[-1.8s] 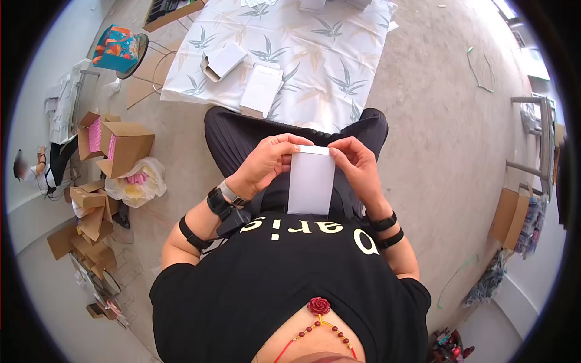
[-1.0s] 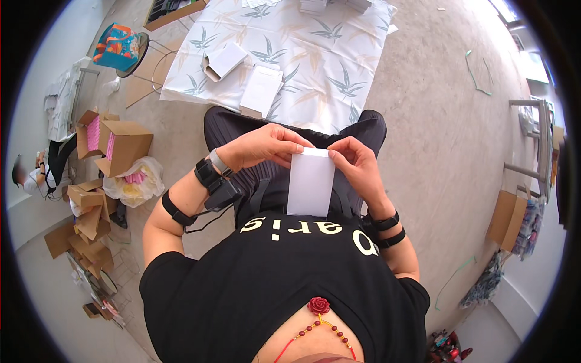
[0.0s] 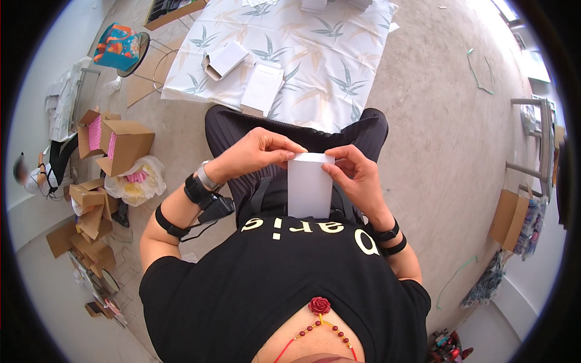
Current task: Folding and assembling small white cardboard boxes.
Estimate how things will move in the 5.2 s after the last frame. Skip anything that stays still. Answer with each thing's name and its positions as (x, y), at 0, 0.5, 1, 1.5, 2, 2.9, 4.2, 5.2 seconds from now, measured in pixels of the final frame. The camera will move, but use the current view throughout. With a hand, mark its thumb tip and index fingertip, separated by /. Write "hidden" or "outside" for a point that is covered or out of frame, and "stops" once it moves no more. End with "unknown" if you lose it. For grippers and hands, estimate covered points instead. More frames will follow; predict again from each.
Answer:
right hand: (325, 167)/(328, 156) (325, 164)/(327, 153) (328, 161)/(330, 149) (327, 165)/(327, 153) (333, 154)/(329, 150) (329, 154)/(327, 152) (326, 167)/(330, 164) (332, 172)/(292, 161)

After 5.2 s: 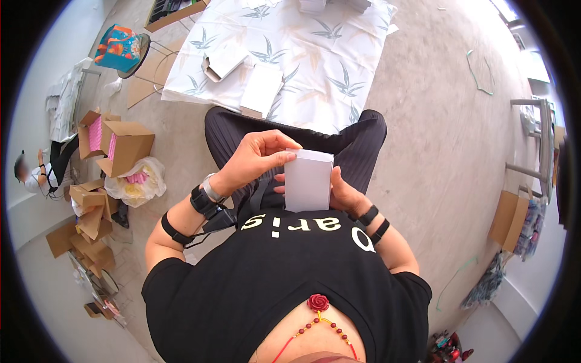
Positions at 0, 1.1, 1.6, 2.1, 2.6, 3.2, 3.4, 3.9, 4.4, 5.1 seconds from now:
left hand: (293, 157)/(298, 151) (289, 157)/(295, 153) (284, 161)/(290, 155) (282, 165)/(289, 158) (279, 162)/(290, 155) (279, 164)/(286, 158) (279, 168)/(283, 160) (283, 170)/(284, 163) (297, 169)/(308, 144) (303, 169)/(316, 150)
right hand: (329, 172)/(290, 162) (333, 163)/(289, 167) (330, 162)/(286, 169) (332, 162)/(285, 170) (336, 156)/(283, 172) unknown

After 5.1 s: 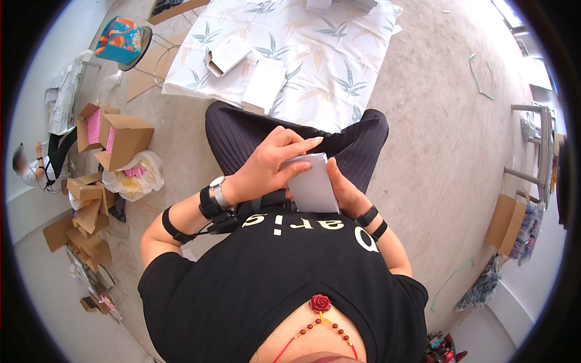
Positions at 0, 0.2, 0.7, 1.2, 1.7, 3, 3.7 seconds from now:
small white cardboard box: (313, 186) (314, 186) (315, 186) (311, 186) (315, 187) (316, 155) (265, 74)
left hand: (306, 168)/(320, 149) (308, 165)/(323, 148) (308, 163)/(321, 149) (310, 159)/(314, 155) (304, 165)/(319, 156) (291, 129)/(291, 124) (274, 92)/(255, 64)
right hand: (335, 157)/(289, 170) (335, 158)/(290, 171) (333, 158)/(291, 173) (334, 158)/(285, 174) (333, 157)/(290, 172) (327, 139)/(331, 121) (326, 124)/(336, 108)

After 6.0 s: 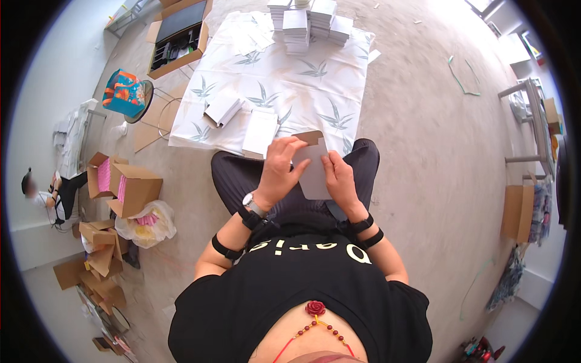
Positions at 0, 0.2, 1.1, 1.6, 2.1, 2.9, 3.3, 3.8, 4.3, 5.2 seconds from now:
small white cardboard box: (313, 168) (318, 174) (316, 181) (316, 173) (327, 147) (314, 142) (313, 142) (318, 153) (315, 169) (316, 200)
left hand: (305, 160)/(302, 142) (314, 167)/(308, 153) (316, 177)/(317, 172) (317, 166)/(318, 158) (312, 149)/(321, 142) (297, 127)/(296, 133) (294, 123)/(295, 130) (310, 137)/(302, 130) (304, 152)/(297, 133) (301, 172)/(303, 172)
right hand: (324, 157)/(322, 158) (326, 163)/(325, 162) (316, 191)/(319, 162) (317, 190)/(323, 150) (314, 158)/(342, 122) (333, 131)/(331, 139) (332, 137)/(330, 143) (338, 133)/(336, 133) (330, 159)/(338, 135) (333, 172)/(332, 172)

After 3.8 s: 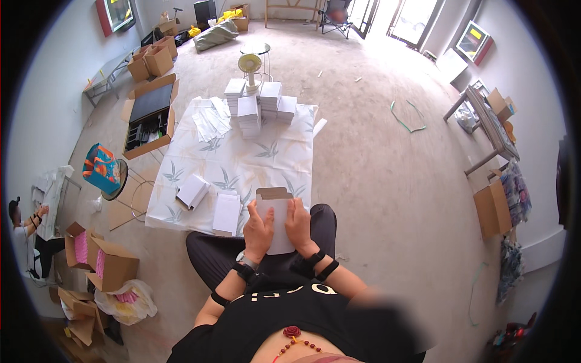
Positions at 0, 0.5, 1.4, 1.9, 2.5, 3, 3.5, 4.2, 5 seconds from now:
small white cardboard box: (276, 221) (276, 235) (282, 262) (279, 265) stops
left hand: (267, 209)/(260, 204) (264, 223)/(257, 207) (265, 239)/(267, 240) (266, 238)/(269, 235) (266, 240)/(272, 238) (269, 239)/(272, 239) (270, 245)/(269, 245) (273, 246)/(270, 243) (258, 244)/(263, 239)
right hand: (290, 202)/(289, 202) (288, 225)/(291, 203) (292, 236)/(291, 235) (285, 237)/(285, 236) (286, 240)/(281, 237) (283, 236)/(281, 238) (282, 241)/(283, 243) (297, 230)/(260, 249) (287, 245)/(285, 242)

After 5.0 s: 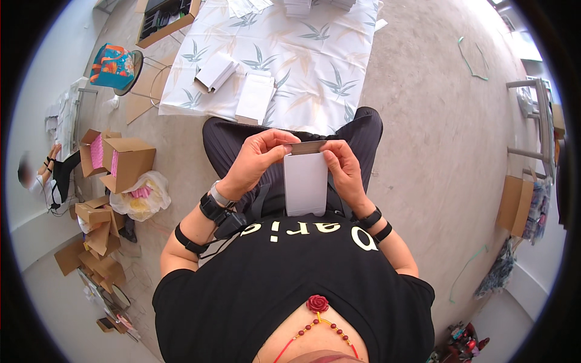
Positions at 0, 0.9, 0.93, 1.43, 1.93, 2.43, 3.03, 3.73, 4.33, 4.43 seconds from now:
left hand: (289, 148)/(296, 140) (289, 166)/(301, 155) (288, 166)/(301, 156) (292, 172)/(305, 156) (293, 168)/(305, 154) (293, 166)/(305, 153) (295, 168)/(307, 155) (299, 167)/(306, 152) (299, 162)/(305, 152) (298, 162)/(304, 152)
right hand: (325, 154)/(322, 150) (326, 153)/(284, 165) (325, 155)/(286, 164) (317, 169)/(314, 151) (324, 158)/(315, 152) (322, 159)/(320, 156) (323, 167)/(320, 155) (326, 162)/(323, 149) stops

